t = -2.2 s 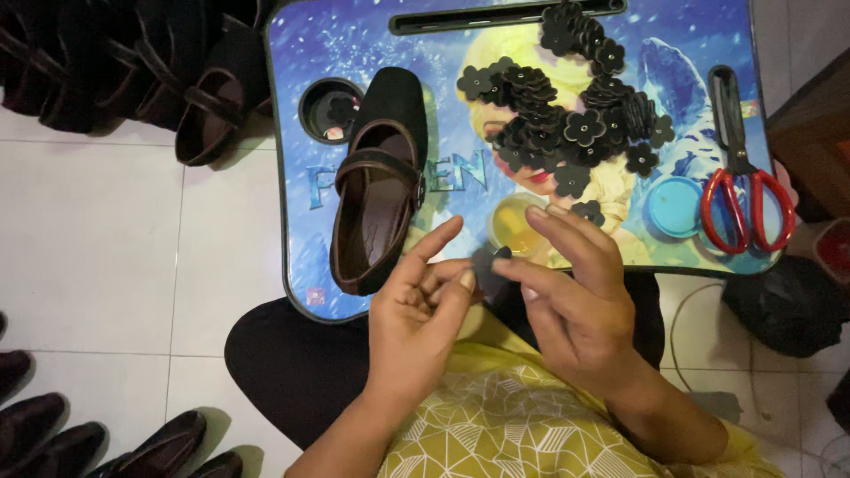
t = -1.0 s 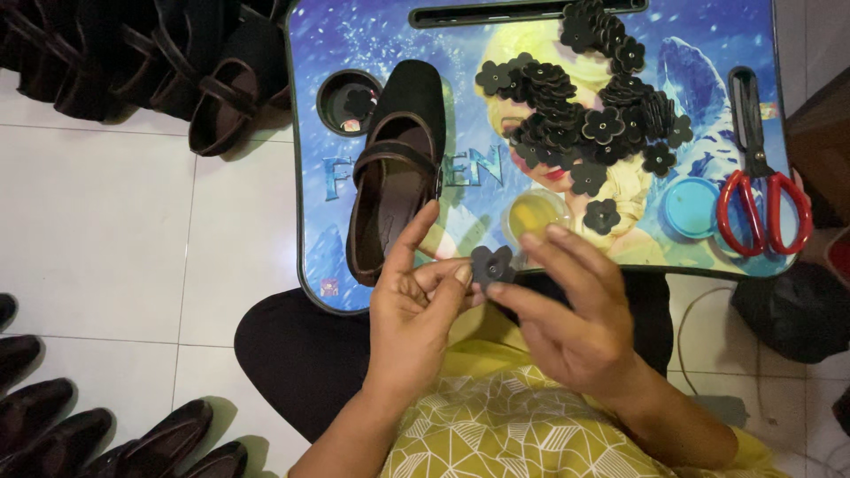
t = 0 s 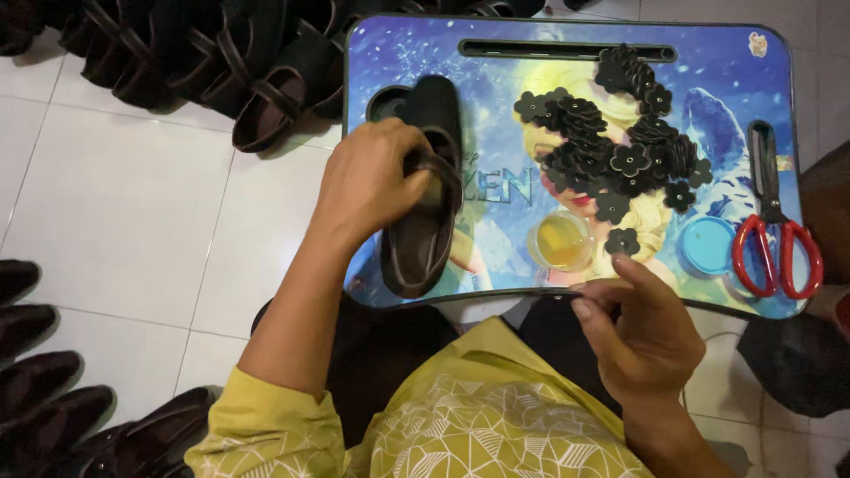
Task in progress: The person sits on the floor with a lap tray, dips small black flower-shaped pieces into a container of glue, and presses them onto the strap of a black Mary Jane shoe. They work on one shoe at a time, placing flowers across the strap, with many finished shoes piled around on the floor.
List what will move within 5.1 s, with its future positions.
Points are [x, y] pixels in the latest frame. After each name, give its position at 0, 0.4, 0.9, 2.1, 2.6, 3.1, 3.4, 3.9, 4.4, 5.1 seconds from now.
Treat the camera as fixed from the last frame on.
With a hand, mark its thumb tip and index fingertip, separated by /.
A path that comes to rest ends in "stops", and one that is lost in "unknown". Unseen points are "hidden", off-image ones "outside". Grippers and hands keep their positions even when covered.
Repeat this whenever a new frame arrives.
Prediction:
black Mary Jane shoe: [425, 189] [402, 212] [402, 242] [405, 255] [408, 265] [401, 242] [407, 242] [409, 238] [403, 243] [406, 245]
black flower-shaped piece: [558, 293] [517, 283] [445, 279] [424, 269] [417, 293] [422, 276] [427, 279] [423, 277] hidden hidden
left hand: [419, 170]/[420, 150] [426, 250]/[390, 217] [415, 278]/[394, 264] [423, 278]/[400, 283] [427, 299]/[406, 297] [424, 280]/[405, 276] [426, 286]/[405, 275] [421, 283]/[400, 280] [420, 289]/[398, 295] [417, 292]/[406, 280]
right hand: [581, 306]/[622, 257] [543, 291]/[573, 241] [474, 278]/[481, 217] [448, 274]/[446, 221] [439, 298]/[435, 218] [441, 293]/[439, 199] [441, 288]/[425, 211] [436, 288]/[424, 220] [587, 183]/[658, 100] [594, 119]/[631, 32]

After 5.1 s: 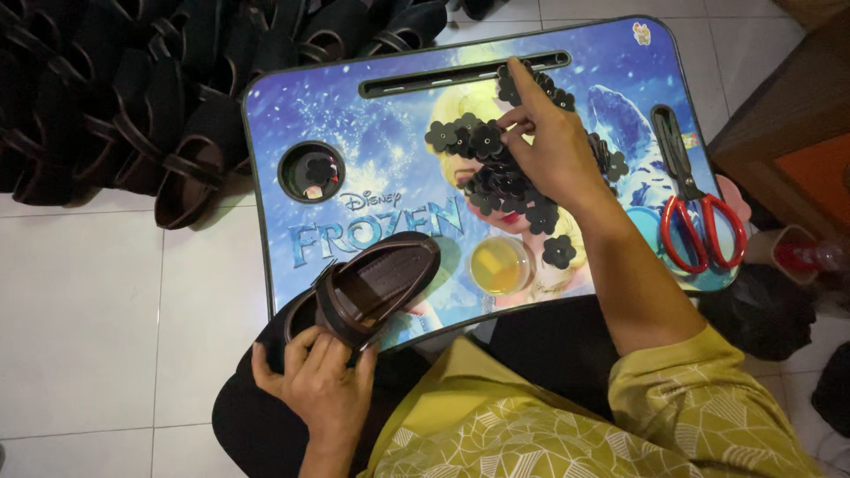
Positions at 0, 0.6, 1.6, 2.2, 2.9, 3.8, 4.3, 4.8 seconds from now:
black Mary Jane shoe: [348, 300] [320, 269] [319, 279] stops
black flower-shaped piece: hidden hidden hidden [495, 334] [440, 321] [465, 325] [461, 324] [454, 329]
left hand: [370, 345]/[355, 336] [369, 313]/[283, 292] [452, 326]/[447, 307] [477, 356]/[489, 338] [436, 332]/[427, 304] [449, 345]/[436, 295] [441, 347]/[414, 289] [434, 346]/[406, 290]
right hand: [504, 137]/[515, 53] [494, 147]/[510, 67] [532, 183]/[532, 131] [517, 322]/[533, 247] [494, 311]/[509, 277] [494, 343]/[467, 323] [488, 345]/[457, 330] [493, 340]/[460, 326]

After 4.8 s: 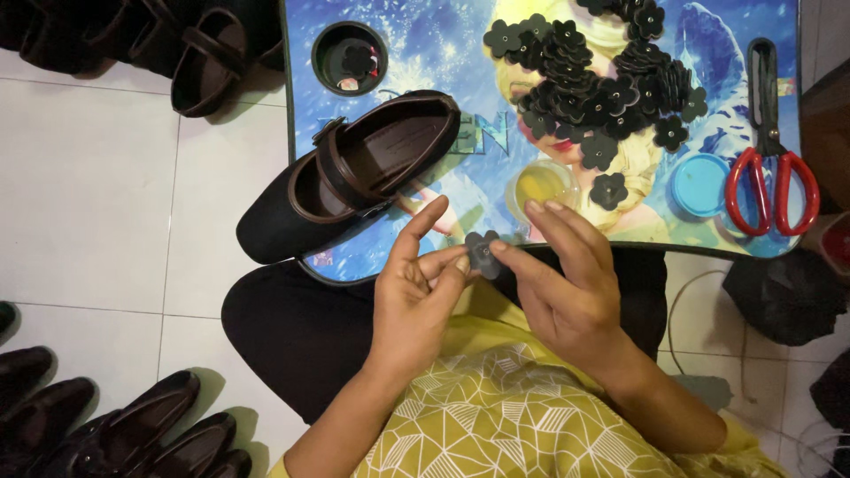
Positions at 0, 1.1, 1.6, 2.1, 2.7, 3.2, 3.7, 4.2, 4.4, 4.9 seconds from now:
black Mary Jane shoe: [349, 175] [349, 175] [335, 163] [333, 152] [333, 151] [332, 152] [338, 148] stops
black flower-shaped piece: [377, 208] [377, 208] [378, 178] [371, 148] [371, 153] [370, 155] [372, 158] stops
black flower-shaped piece: [485, 252] [422, 218] [350, 158] [331, 108] [332, 108] [330, 112] [340, 114] stops
left hand: [461, 265]/[439, 204] [358, 242]/[346, 212] [288, 123]/[284, 88] [296, 90]/[274, 55] [323, 114]/[273, 50] [326, 121]/[268, 51] [334, 125]/[276, 53] [336, 128]/[286, 56] stops
right hand: [527, 267]/[498, 245] [453, 216]/[449, 144] [370, 144]/[340, 53] [348, 87]/outside [342, 90]/[299, 6] [339, 92]/[301, 6] [397, 147]/[374, 18] [359, 161]/[329, 39] [356, 162]/[321, 36] [438, 89]/outside

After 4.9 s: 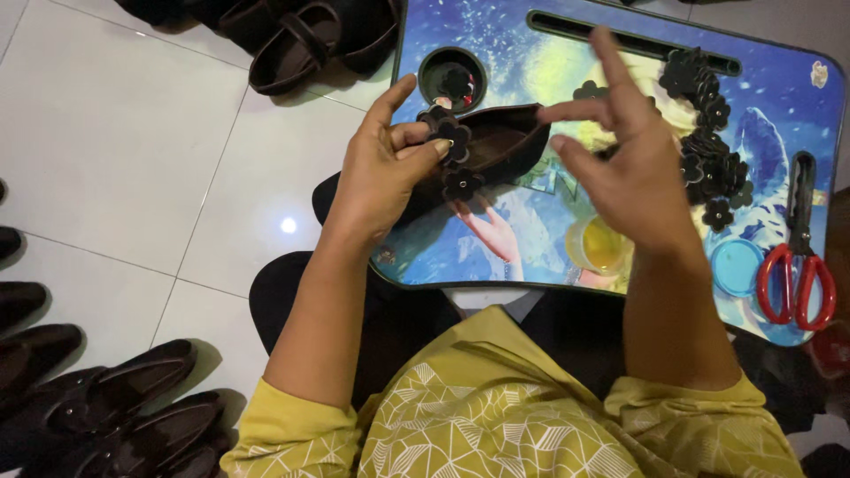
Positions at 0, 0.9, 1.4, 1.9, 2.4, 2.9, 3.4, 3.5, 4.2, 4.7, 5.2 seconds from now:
black Mary Jane shoe: [436, 165] [437, 163] [437, 185] [443, 187] [433, 190] stops
black flower-shaped piece: [462, 185] [464, 181] [463, 220] [466, 226] [456, 224] stops
black flower-shaped piece: [450, 142] [450, 138] [451, 190] [452, 206] [437, 202] stops
black flower-shaped piece: hidden hidden hidden hidden hidden hidden [525, 278] [520, 280] [533, 271] [569, 289] [562, 296]
left hand: [444, 150]/[412, 79] [442, 146]/[410, 78] [460, 196]/[416, 117] [459, 214]/[427, 138] [438, 206]/[411, 153] [502, 252]/[492, 210] [520, 286]/[512, 249] [518, 285]/[511, 252] [519, 277]/[521, 243] [548, 290]/[550, 244] [541, 296]/[531, 236]
right hand: [554, 138]/[608, 22] [549, 147]/[581, 47] [558, 180]/[594, 92] [622, 231]/[689, 165] [706, 210]/[788, 153] [714, 225]/[784, 230] [589, 286]/[615, 256] [580, 283]/[607, 255] [587, 301]/[616, 280] [600, 314]/[591, 289] [589, 317]/[575, 293]

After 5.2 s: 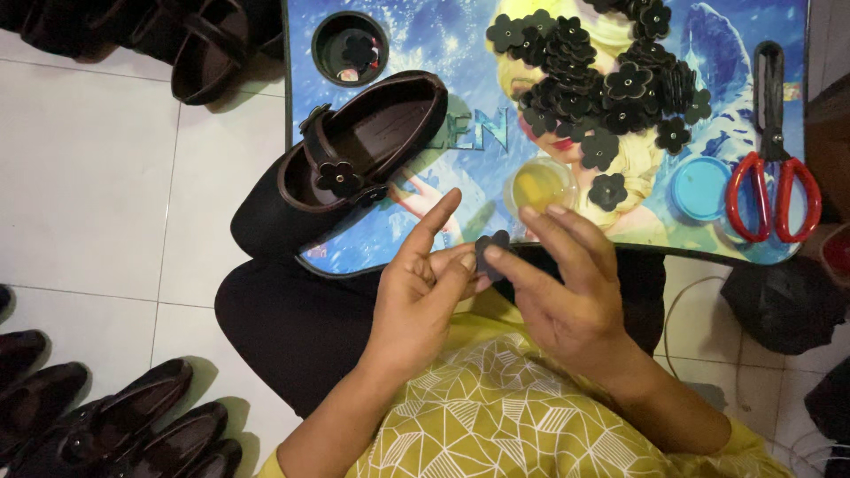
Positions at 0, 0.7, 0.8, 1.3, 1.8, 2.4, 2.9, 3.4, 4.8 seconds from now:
black Mary Jane shoe: [340, 165] [340, 165] [340, 165] [340, 165] [340, 157] [354, 191] [358, 192] [361, 192] [360, 181]
black flower-shaped piece: [494, 255] [471, 262] [469, 268] [441, 227] [409, 189] [410, 219] [408, 218] [397, 215] [381, 198]
left hand: [468, 259]/[454, 197] [442, 266]/[424, 202] [439, 271]/[423, 205] [317, 205]/[315, 196] [308, 133]/[279, 96] [331, 202]/[329, 155] [348, 205]/[331, 157] [390, 227]/[331, 157] [377, 204]/[326, 152]
right hand: [525, 272]/[497, 251] [504, 283]/[485, 271] [502, 267]/[496, 245] [471, 235]/[480, 154] [439, 185]/[430, 89] [429, 211]/[426, 124] [426, 216]/[436, 133] [421, 216]/[436, 135] [438, 178]/[484, 84]

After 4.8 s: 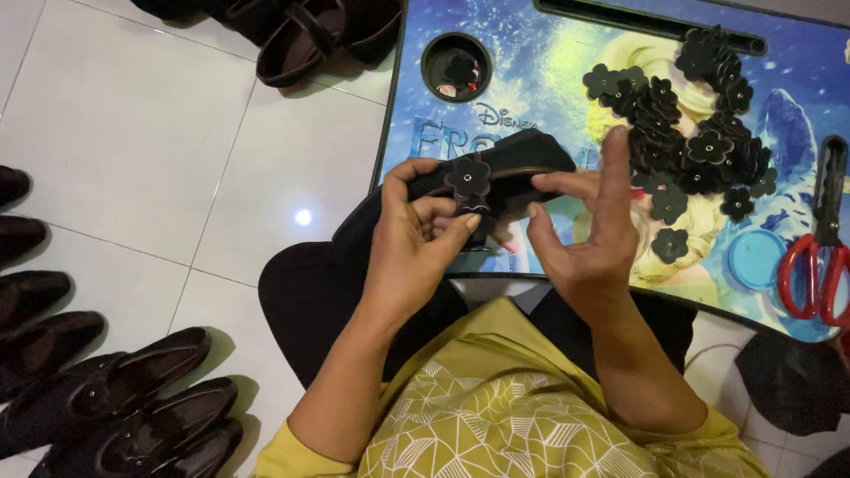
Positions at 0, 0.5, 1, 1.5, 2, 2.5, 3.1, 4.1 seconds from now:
black Mary Jane shoe: [452, 195] [441, 170] [440, 167] [441, 168] [439, 177] [477, 197] [479, 192] [458, 174]
black flower-shaped piece: hidden hidden hidden [449, 188] [431, 210] hidden hidden hidden
black flower-shaped piece: hidden [452, 186] [443, 162] [451, 154] [431, 170] hidden hidden [443, 160]
black flower-shaped piece: [475, 215] [437, 139] [429, 125] [429, 125] [441, 137] [466, 156] [500, 180] [477, 166]
left hand: [473, 221]/[431, 163] [435, 146]/[394, 107] [439, 132]/[405, 97] [440, 134]/[407, 102] [432, 125]/[400, 82] [540, 141]/[536, 103] [468, 187]/[480, 152] [426, 200]/[390, 131]
right hand: [536, 207]/[625, 136] [467, 215]/[535, 113] [428, 188]/[477, 74] [446, 223]/[463, 94] [522, 258]/[569, 190] [525, 244]/[633, 177] [503, 191]/[557, 149] [492, 190]/[549, 126]

